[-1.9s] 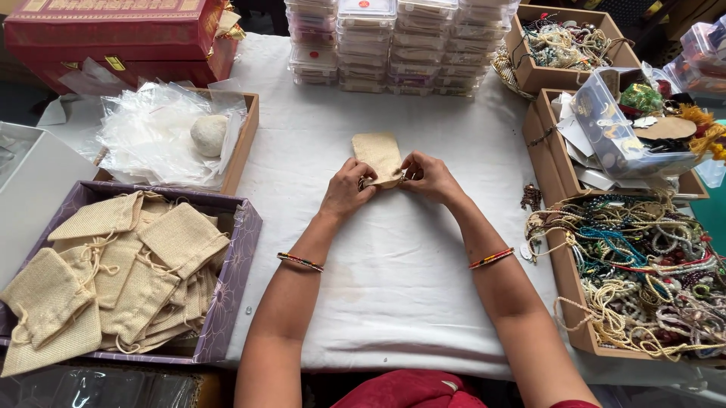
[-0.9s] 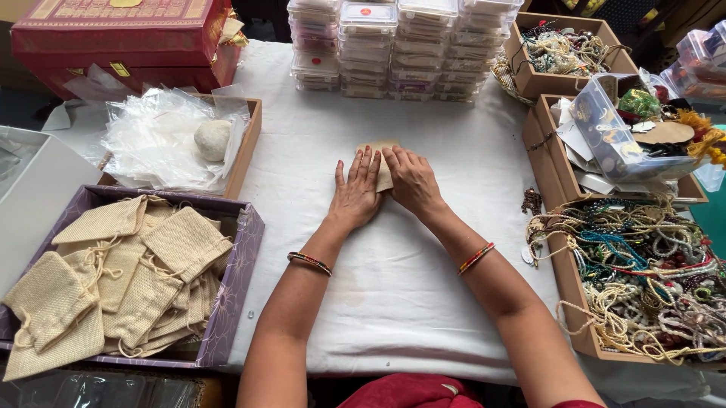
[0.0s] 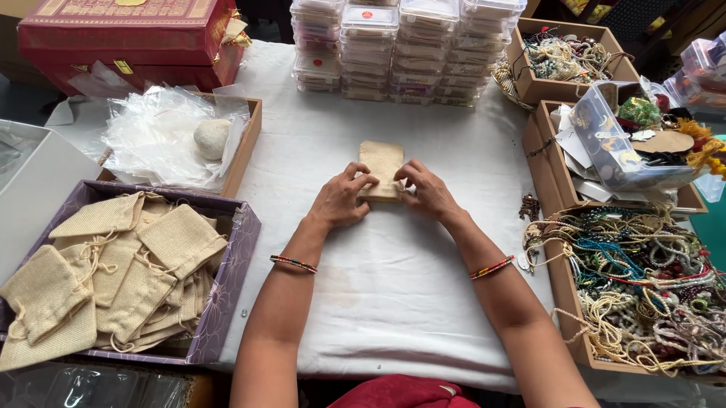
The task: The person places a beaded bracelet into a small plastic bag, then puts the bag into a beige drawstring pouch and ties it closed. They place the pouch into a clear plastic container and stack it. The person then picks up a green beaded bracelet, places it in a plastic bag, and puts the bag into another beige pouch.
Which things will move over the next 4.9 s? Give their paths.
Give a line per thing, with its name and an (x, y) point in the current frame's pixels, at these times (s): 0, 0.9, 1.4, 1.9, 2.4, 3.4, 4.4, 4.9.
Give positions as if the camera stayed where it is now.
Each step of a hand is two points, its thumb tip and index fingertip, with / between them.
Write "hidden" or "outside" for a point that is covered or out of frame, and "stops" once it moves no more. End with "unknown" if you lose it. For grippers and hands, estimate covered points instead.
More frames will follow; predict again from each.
left hand: (365, 207)/(374, 182) (363, 189)/(365, 185) (369, 191)/(374, 190) (387, 192)/(387, 181) (382, 198)/(388, 176) (382, 199)/(391, 178) (374, 194)/(388, 189) (373, 204)/(384, 197)
right hand: (401, 194)/(395, 180) (396, 204)/(387, 189) (393, 202)/(392, 203) (396, 196)/(392, 191) (397, 195)/(394, 185) (406, 200)/(387, 182) (398, 197)/(396, 191) (397, 205)/(390, 198)

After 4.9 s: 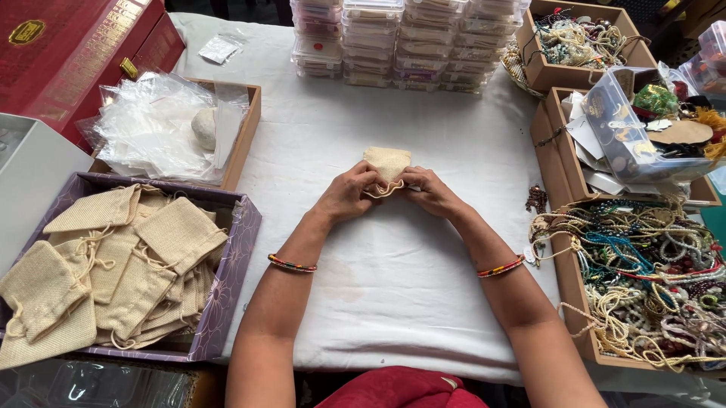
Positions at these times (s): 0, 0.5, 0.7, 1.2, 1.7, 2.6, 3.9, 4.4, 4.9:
left hand: (372, 193)/(383, 187) (381, 186)/(387, 169) (381, 180)/(389, 168) (377, 174)/(378, 151) (386, 186)/(378, 171) (389, 177)/(388, 166) (384, 162)/(384, 157) (371, 156)/(374, 149) (360, 203)/(368, 195)
right hand: (396, 194)/(390, 187) (412, 183)/(403, 182) (403, 181)/(397, 175) (392, 175)/(400, 159) (388, 189)/(395, 172) (395, 173)/(394, 168) (398, 170)/(394, 162) (405, 159)/(403, 152) (416, 195)/(406, 188)

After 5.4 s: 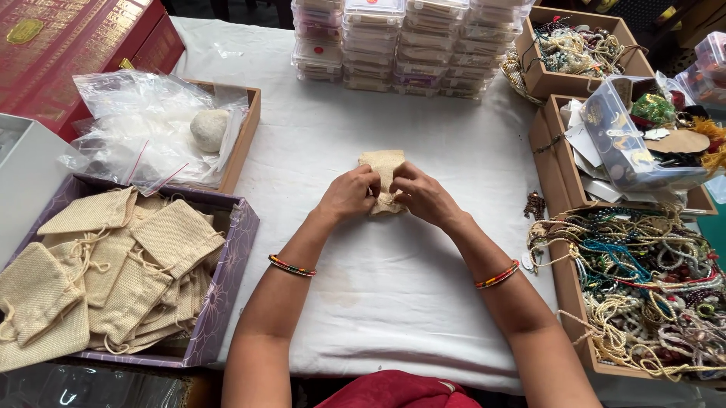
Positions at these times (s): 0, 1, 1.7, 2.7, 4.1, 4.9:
beige drawstring pouch: (383, 178) (386, 188) (383, 175) (389, 186) (402, 174) (408, 176)
left hand: (373, 195)/(374, 192) (381, 185)/(379, 188) (378, 168)/(376, 169) (387, 174)/(382, 174) (364, 185)/(338, 161) (161, 214)/(135, 183)
right hand: (393, 198)/(394, 193) (395, 194)/(401, 197) (389, 174)/(393, 170) (392, 178)/(397, 177) (402, 175)/(409, 160) (407, 175)/(417, 159)

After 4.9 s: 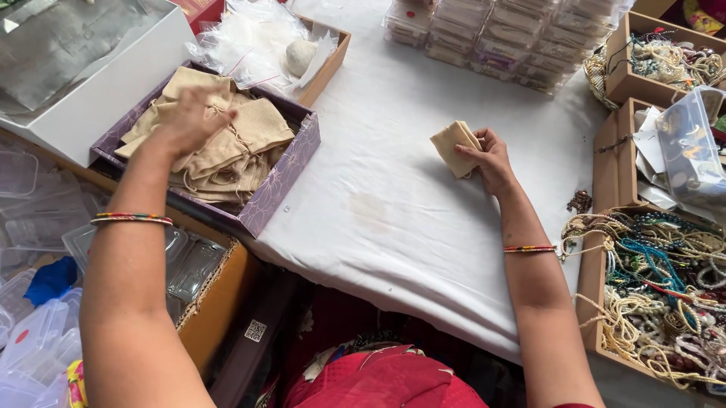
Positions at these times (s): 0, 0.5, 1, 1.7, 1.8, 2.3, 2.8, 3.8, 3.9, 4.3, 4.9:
beige drawstring pouch: (456, 148) (461, 150) (460, 147) (459, 143) (460, 142) (465, 137) (522, 131) (442, 152) stops
clear plastic container with red sticker: (82, 243) (85, 245) (87, 247) (69, 185) (166, 149) (439, 133) (440, 145) (450, 141) stops
left hand: (238, 113)/(222, 88) (166, 125)/(144, 120) (160, 269)/(112, 236) (100, 225)/(46, 162) (173, 199)/(152, 120) (449, 121)/(426, 106) (429, 110)/(412, 110) (428, 126)/(440, 118) (439, 137)/(443, 125) (433, 172)/(445, 140) (429, 164)/(446, 146)
right hand: (456, 146)/(469, 135) (461, 147)/(472, 137) (459, 145)/(470, 134) (461, 139)/(472, 131) (460, 139)/(471, 131) (466, 132)/(477, 127) (537, 134)/(541, 137) (454, 156)/(460, 151) (451, 162)/(455, 158) (449, 177)/(451, 170) (438, 183)/(443, 168)

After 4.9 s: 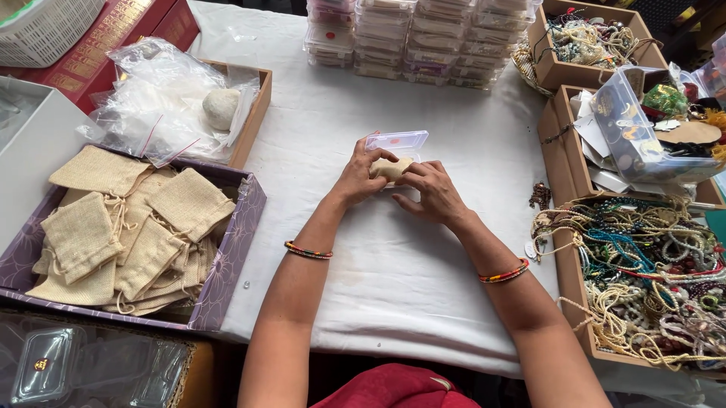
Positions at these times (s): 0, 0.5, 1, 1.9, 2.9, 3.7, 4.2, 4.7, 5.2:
clear plastic container with red sticker: (395, 156) (396, 161) (395, 164) (396, 164) (401, 163) (395, 173) (326, 53) (335, 37) (323, 23)
left hand: (383, 181)/(395, 160) (390, 180)/(394, 169) (393, 195)/(392, 165) (383, 168)/(378, 150) (389, 165)/(379, 128) (373, 138)/(363, 130) (304, 114)/(327, 124) (308, 108)/(332, 123) (293, 103)/(309, 114)
right hand: (396, 199)/(397, 184) (398, 191)/(403, 176) (406, 180)/(410, 169) (412, 177)/(415, 158) (415, 172)/(413, 153) (403, 193)/(406, 165) (338, 78)/(342, 46) (346, 51)/(338, 34) (410, 157)/(419, 133)

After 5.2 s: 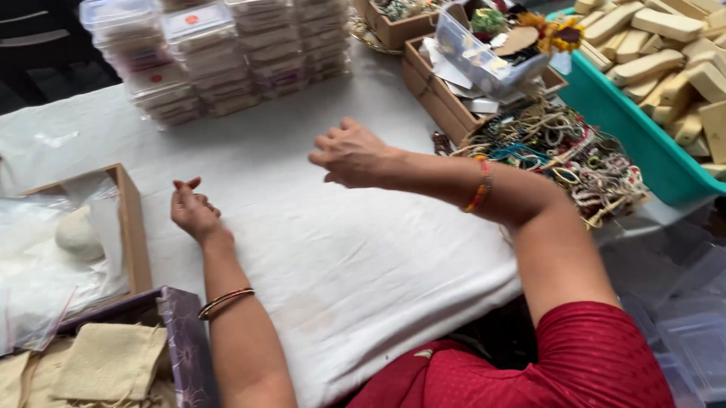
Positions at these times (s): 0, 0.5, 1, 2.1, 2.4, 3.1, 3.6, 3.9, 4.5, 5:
tangle of brown beads and cord bracelets with white tag: (444, 145) (444, 145) (479, 167) hidden hidden hidden hidden hidden hidden hidden
left hand: (177, 182)/(200, 184) (199, 168)/(220, 176) (209, 169)/(227, 181) (217, 169)/(228, 175) (225, 170)/(235, 178) (161, 132)/(146, 134) (73, 230)/(52, 228) (95, 221)/(74, 225) (30, 200)/(6, 209) outside
right hand: (327, 184)/(325, 158) (471, 188)/(457, 159) (488, 162)/(486, 159) (509, 135)/(476, 94) (435, 63)/(437, 32) (303, 198)/(301, 171) (369, 71)/(421, 58) (540, 40)/(600, 45) (302, 194)/(296, 181) (305, 195)/(301, 188)

